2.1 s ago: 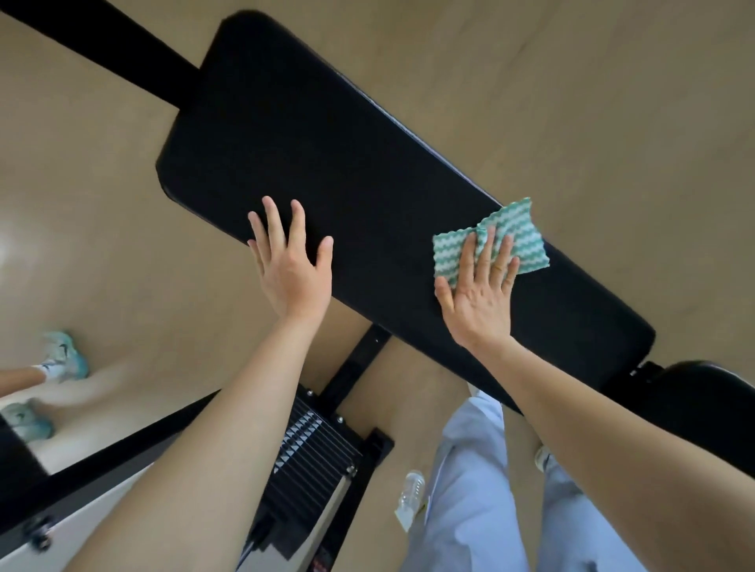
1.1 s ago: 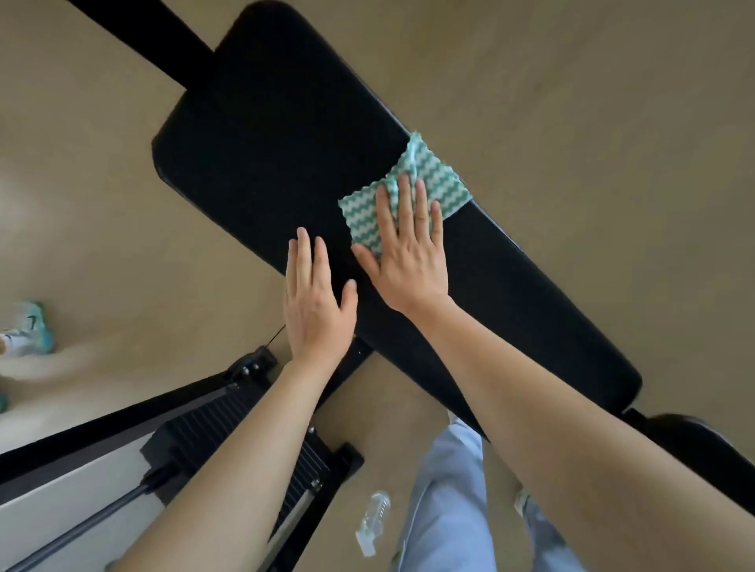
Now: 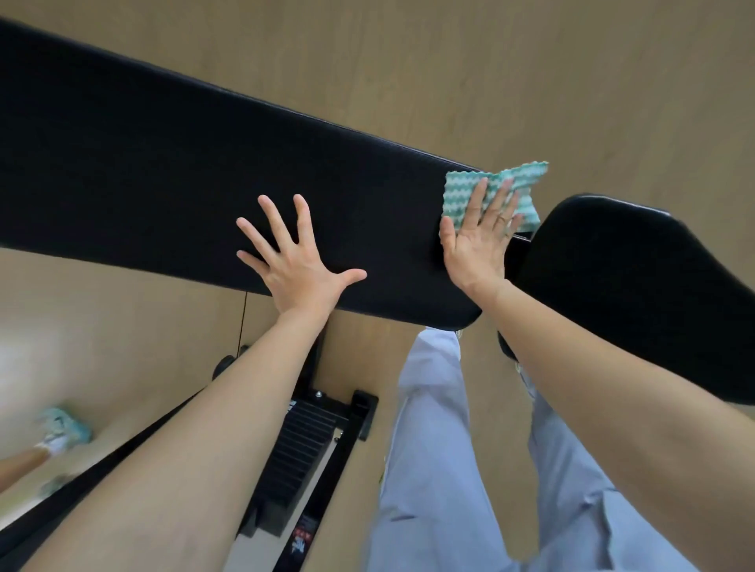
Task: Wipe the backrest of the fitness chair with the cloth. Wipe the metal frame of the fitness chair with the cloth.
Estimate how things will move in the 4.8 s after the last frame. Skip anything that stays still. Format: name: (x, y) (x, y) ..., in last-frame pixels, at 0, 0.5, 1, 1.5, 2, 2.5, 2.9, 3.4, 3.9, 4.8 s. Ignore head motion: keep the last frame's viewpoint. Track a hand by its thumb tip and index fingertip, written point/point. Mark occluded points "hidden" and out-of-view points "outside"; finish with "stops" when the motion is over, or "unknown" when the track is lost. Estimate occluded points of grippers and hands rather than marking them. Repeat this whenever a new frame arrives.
green and white zigzag cloth: (492, 200) (388, 205) (328, 195) (297, 190) (244, 231) (295, 242) (437, 291) (571, 223) (550, 267) outside
left hand: (367, 272)/(294, 199) (347, 286)/(308, 230) (336, 357)/(332, 352) (286, 350)/(292, 350) (247, 278)/(214, 244) (297, 291)/(256, 258) (413, 333)/(413, 300) (539, 243)/(548, 251) (533, 291)/(525, 273) outside
right hand: (447, 216)/(487, 183) (385, 255)/(368, 213) (308, 253)/(298, 203) (281, 247)/(277, 188) (265, 268)/(231, 226) (301, 283)/(288, 239) (461, 318)/(429, 298) (613, 203)/(582, 193) (584, 263)/(551, 251) outside

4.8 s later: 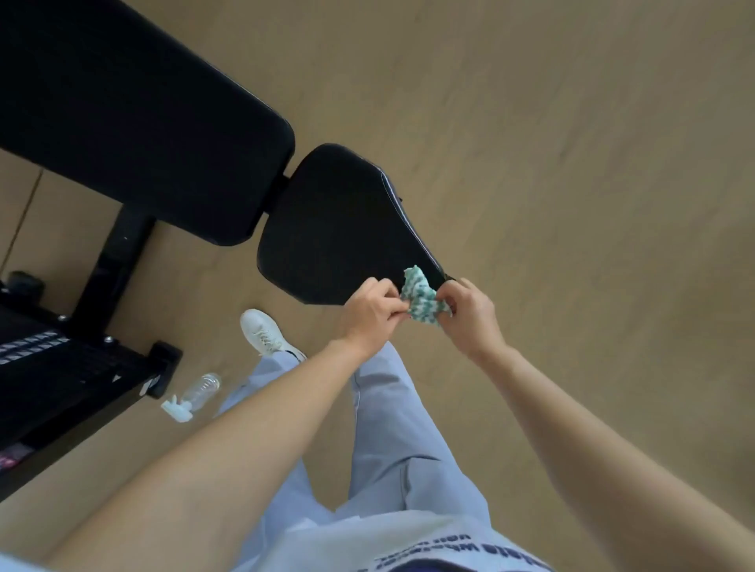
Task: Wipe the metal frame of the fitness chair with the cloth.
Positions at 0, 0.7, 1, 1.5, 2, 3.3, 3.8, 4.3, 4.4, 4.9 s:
green and white zigzag cloth: (422, 296) (276, 258) (261, 238) (290, 301) (109, 280) outside hidden hidden hidden hidden
left hand: (407, 319)/(403, 317) (261, 277)/(263, 280) (248, 264)/(255, 258) (267, 309)/(262, 311) outside/(15, 249) unknown
right hand: (450, 317)/(442, 308) (305, 254)/(299, 255) (270, 221)/(263, 225) (321, 300)/(321, 302) (172, 230)/(167, 234) outside unknown

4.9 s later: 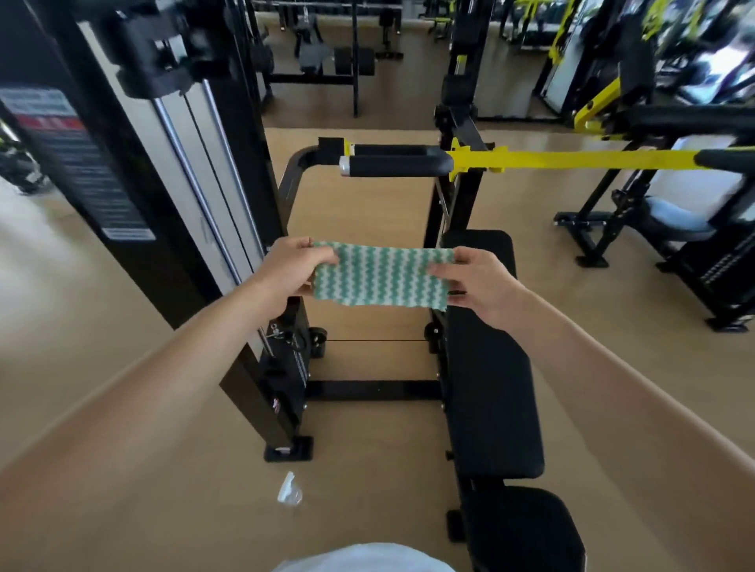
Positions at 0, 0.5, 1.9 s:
green and white zigzag cloth: (382, 276) (232, 255) outside
left hand: (339, 261)/(336, 261) (212, 196)/(228, 224) outside
right hand: (426, 272)/(428, 266) (233, 215)/(246, 230) outside

